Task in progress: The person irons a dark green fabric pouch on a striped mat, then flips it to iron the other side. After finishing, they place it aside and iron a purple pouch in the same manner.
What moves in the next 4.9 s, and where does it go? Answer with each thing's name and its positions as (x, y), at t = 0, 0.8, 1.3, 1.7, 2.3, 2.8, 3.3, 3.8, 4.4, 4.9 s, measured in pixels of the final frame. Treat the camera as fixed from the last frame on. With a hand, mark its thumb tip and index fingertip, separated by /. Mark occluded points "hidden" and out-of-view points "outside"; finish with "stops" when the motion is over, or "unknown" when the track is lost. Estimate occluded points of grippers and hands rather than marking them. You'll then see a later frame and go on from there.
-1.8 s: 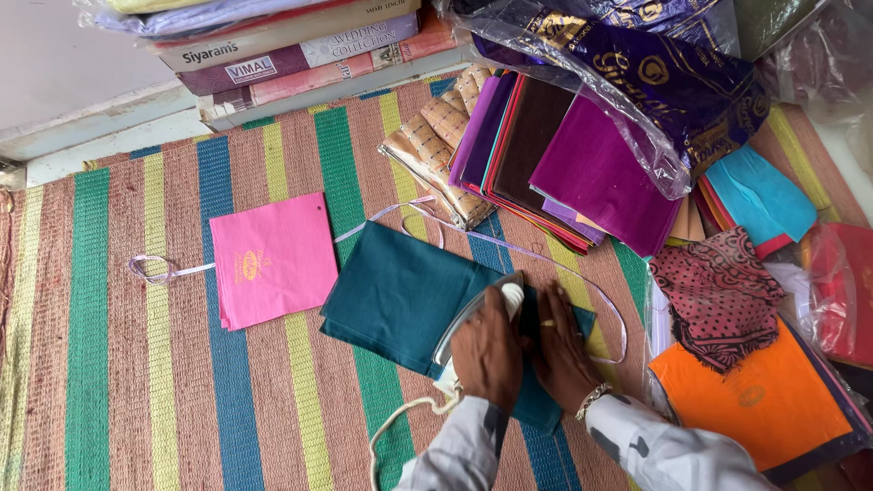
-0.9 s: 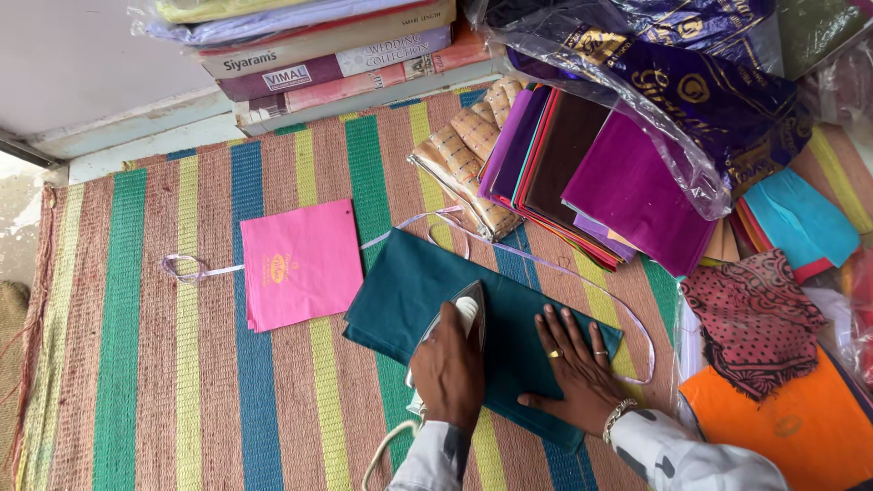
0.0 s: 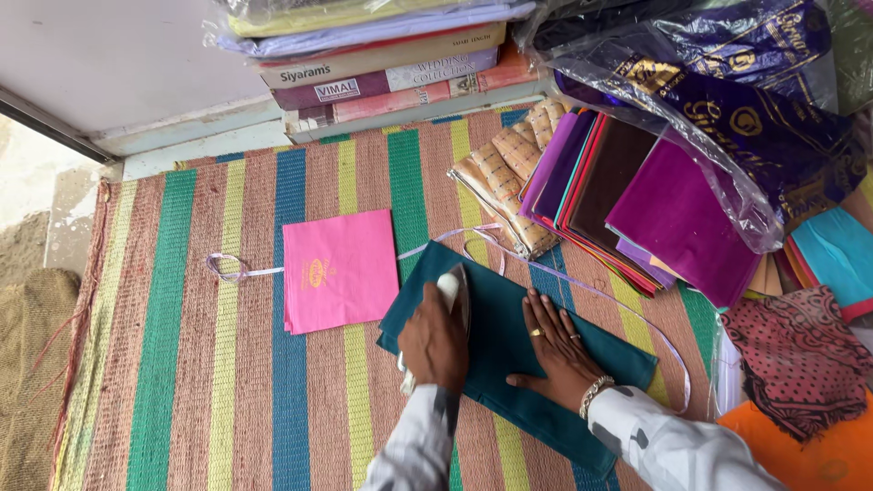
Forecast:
white and silver electric iron: (439, 322) (413, 329) (424, 347) (445, 316) (483, 339) (498, 352) (494, 317) (410, 175) (388, 205) (386, 210)
left hand: (457, 293)/(438, 299) (426, 307)/(406, 304) (441, 324)/(420, 329) (462, 289)/(444, 294) (512, 324)/(495, 312) (539, 343)/(520, 329) (493, 293)/(476, 306) (385, 167)/(391, 182) (364, 220)/(345, 215) (405, 350)/(405, 327)
right hand: (505, 381)/(524, 296) (504, 380)/(522, 296) (504, 380)/(523, 297) (504, 383)/(525, 298) (533, 388)/(555, 320) (555, 388)/(579, 324) (584, 373)/(599, 319) (505, 341)/(504, 280) (517, 353)/(510, 295) (496, 361)/(488, 306)

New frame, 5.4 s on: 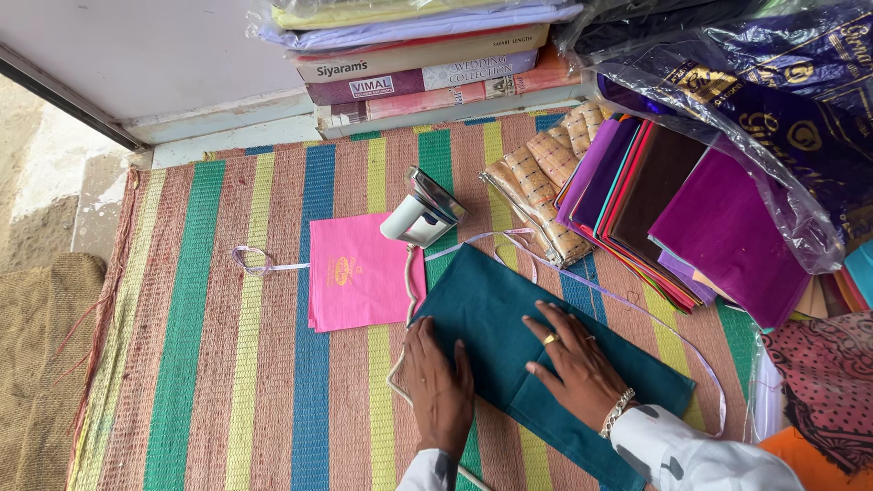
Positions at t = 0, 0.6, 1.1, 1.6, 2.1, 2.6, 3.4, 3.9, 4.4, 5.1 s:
white and silver electric iron: (423, 210) (423, 210) (423, 210) (423, 210) (423, 210) (423, 210) (423, 210) (423, 210) (471, 233) (517, 334)
dark green fabric pouch: (539, 366) (546, 365) (547, 350) (576, 371) (583, 380) (577, 359) (539, 345) (531, 337) stops
left hand: (458, 343)/(430, 319) (456, 297)/(445, 287) (491, 284)/(480, 247) (660, 436)/(650, 381) (536, 350)/(522, 337) (558, 287)/(516, 245) (495, 326)/(477, 286) (433, 239)/(387, 225) (491, 253)/(455, 220) (552, 310)/(534, 312)
right hand: (531, 365)/(528, 314) (543, 360)/(537, 316) (555, 339)/(552, 310) (675, 320)/(630, 334) (614, 353)/(623, 315) (598, 333)/(587, 328) (585, 350)/(581, 331) (548, 362)/(554, 320) (570, 355)/(587, 304) (569, 371)/(597, 307)

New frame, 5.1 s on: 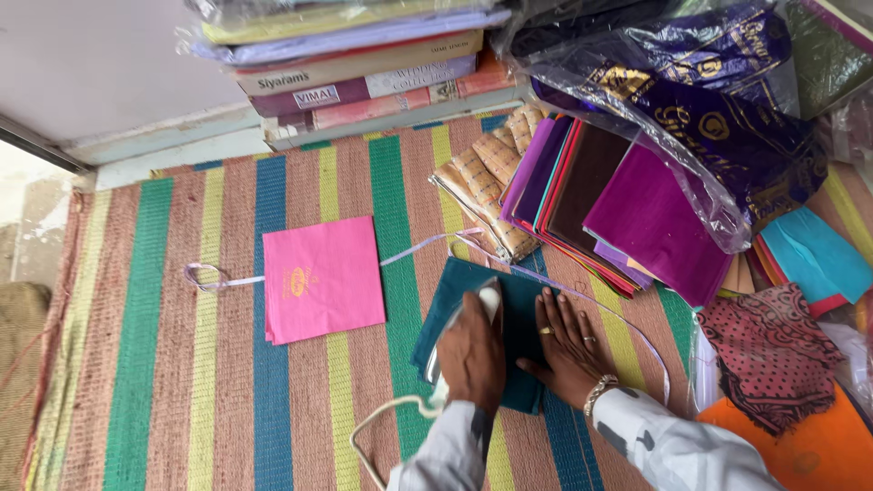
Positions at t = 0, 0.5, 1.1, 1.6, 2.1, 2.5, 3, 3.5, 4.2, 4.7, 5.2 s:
white and silver electric iron: (465, 331) (437, 322) (433, 305) (460, 320) (478, 332) (495, 365) (517, 359) (524, 332) (477, 343) (454, 299) (460, 393)
left hand: (495, 305)/(478, 308) (447, 293)/(434, 296) (451, 278)/(431, 282) (484, 291)/(464, 299) (506, 305)/(484, 309) (529, 343)/(506, 344) (552, 339)/(531, 334) (546, 317)/(536, 311) (494, 323)/(478, 326) (474, 277)/(451, 278) (491, 373)/(467, 364)
right hand: (522, 363)/(543, 300) (514, 383)/(542, 299) (511, 385)/(541, 298) (512, 385)/(541, 297) (533, 367)/(556, 312) (550, 355)/(562, 312) (565, 345)/(567, 305) (567, 352)/(555, 332) (534, 357)/(567, 301) stops

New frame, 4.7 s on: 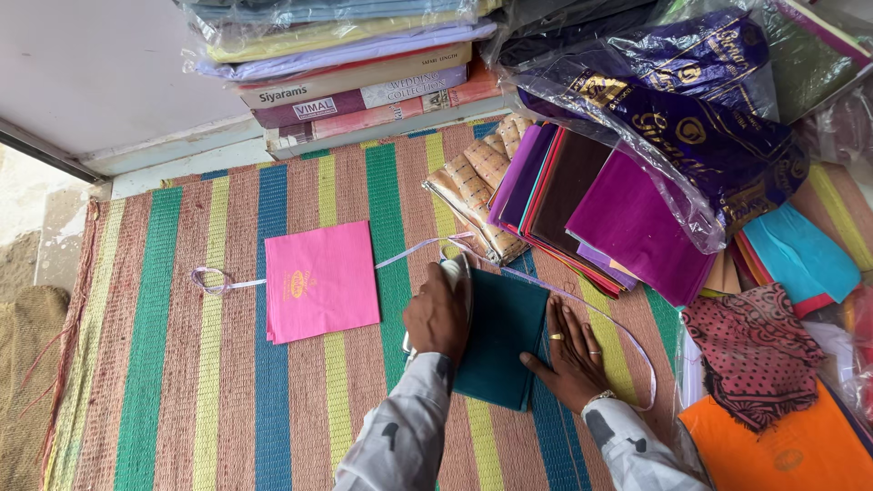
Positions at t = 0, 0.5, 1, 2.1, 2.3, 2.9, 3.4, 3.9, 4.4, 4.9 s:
white and silver electric iron: (445, 297) (450, 388) (432, 355) (436, 333) (409, 310) (371, 303) (437, 330) (489, 342) (478, 339) (445, 346)
dark green fabric pouch: (484, 336) (484, 336) (483, 341) (484, 337) (473, 312) (474, 327) stops
left hand: (464, 276)/(442, 278) (479, 368)/(456, 360) (442, 333)/(416, 341) (448, 314)/(416, 310) (412, 298)/(396, 312) (375, 288)/(360, 310) (457, 323)/(426, 299) (529, 331)/(511, 315) (509, 323)/(486, 312) (471, 324)/(449, 326)
right hand: (522, 357)/(553, 300) (523, 358)/(555, 298) (523, 327)/(537, 298) (509, 297)/(513, 281) (485, 277)/(495, 268) (538, 358)/(540, 319) (518, 344)/(539, 300) (540, 358)/(556, 315) (520, 356)/(539, 312) (506, 372)/(538, 315)

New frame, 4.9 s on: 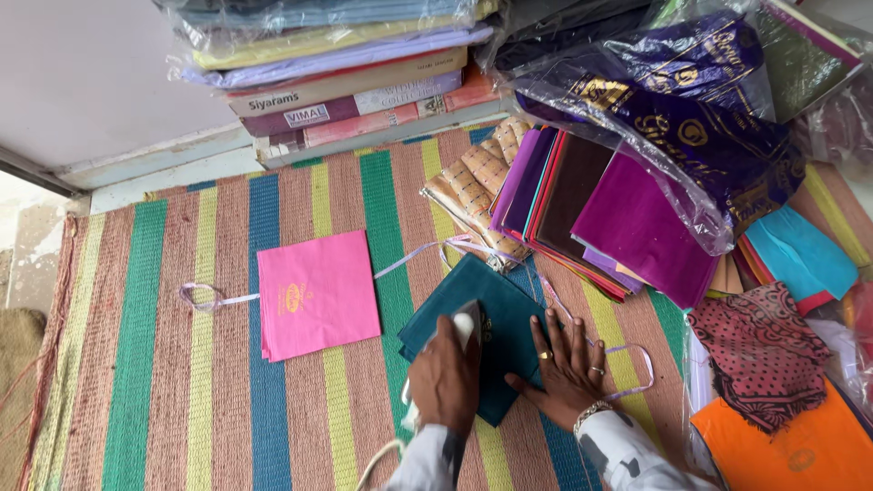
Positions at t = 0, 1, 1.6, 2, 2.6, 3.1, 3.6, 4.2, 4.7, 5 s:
white and silver electric iron: (449, 356) (452, 309) (450, 367) (479, 340) (432, 383) (511, 344) (536, 361) (515, 387) stops
dark green fabric pouch: (480, 337) (480, 337) (480, 337) (480, 337) (481, 356) (781, 420) hidden hidden hidden hidden
left hand: (475, 333)/(452, 335) (475, 282)/(452, 286) (466, 345)/(442, 347) (508, 318)/(487, 316) (446, 360)/(406, 360) (498, 338)/(499, 354) (525, 362)/(512, 356) unknown
right hand: (510, 380)/(539, 320) (506, 379)/(537, 314) (508, 380)/(538, 314) (538, 353)/(542, 317) (526, 355)/(539, 324) (719, 311)/(727, 294) (834, 346)/(825, 300) unknown

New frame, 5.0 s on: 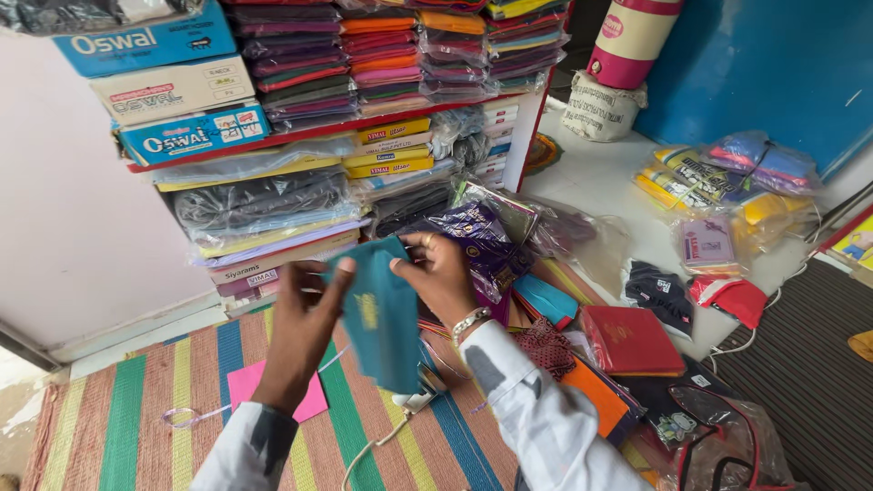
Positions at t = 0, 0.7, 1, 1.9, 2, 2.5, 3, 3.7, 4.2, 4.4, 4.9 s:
dark green fabric pouch: (378, 311) (360, 334) (354, 284) (348, 273) (345, 272) (359, 269) (407, 274) (389, 279) (372, 265) (371, 262) (375, 275)
left hand: (353, 276)/(326, 266) (353, 307)/(354, 308) (302, 232)/(223, 199) (391, 282)/(375, 259) (402, 283)/(386, 260) (397, 278)/(393, 273) (386, 318)/(363, 285) (403, 303)/(394, 291) (411, 329)/(409, 315) (410, 331)/(410, 317) (319, 250)/(280, 253)
right hand: (392, 262)/(394, 240) (385, 297)/(380, 290) (390, 247)/(372, 249) (404, 232)/(372, 238) (402, 231)/(368, 237) (413, 231)/(381, 231) (463, 227)/(432, 231) (439, 238)/(420, 256) (435, 234)/(408, 242) (433, 238)/(402, 248) (429, 244)/(404, 256)

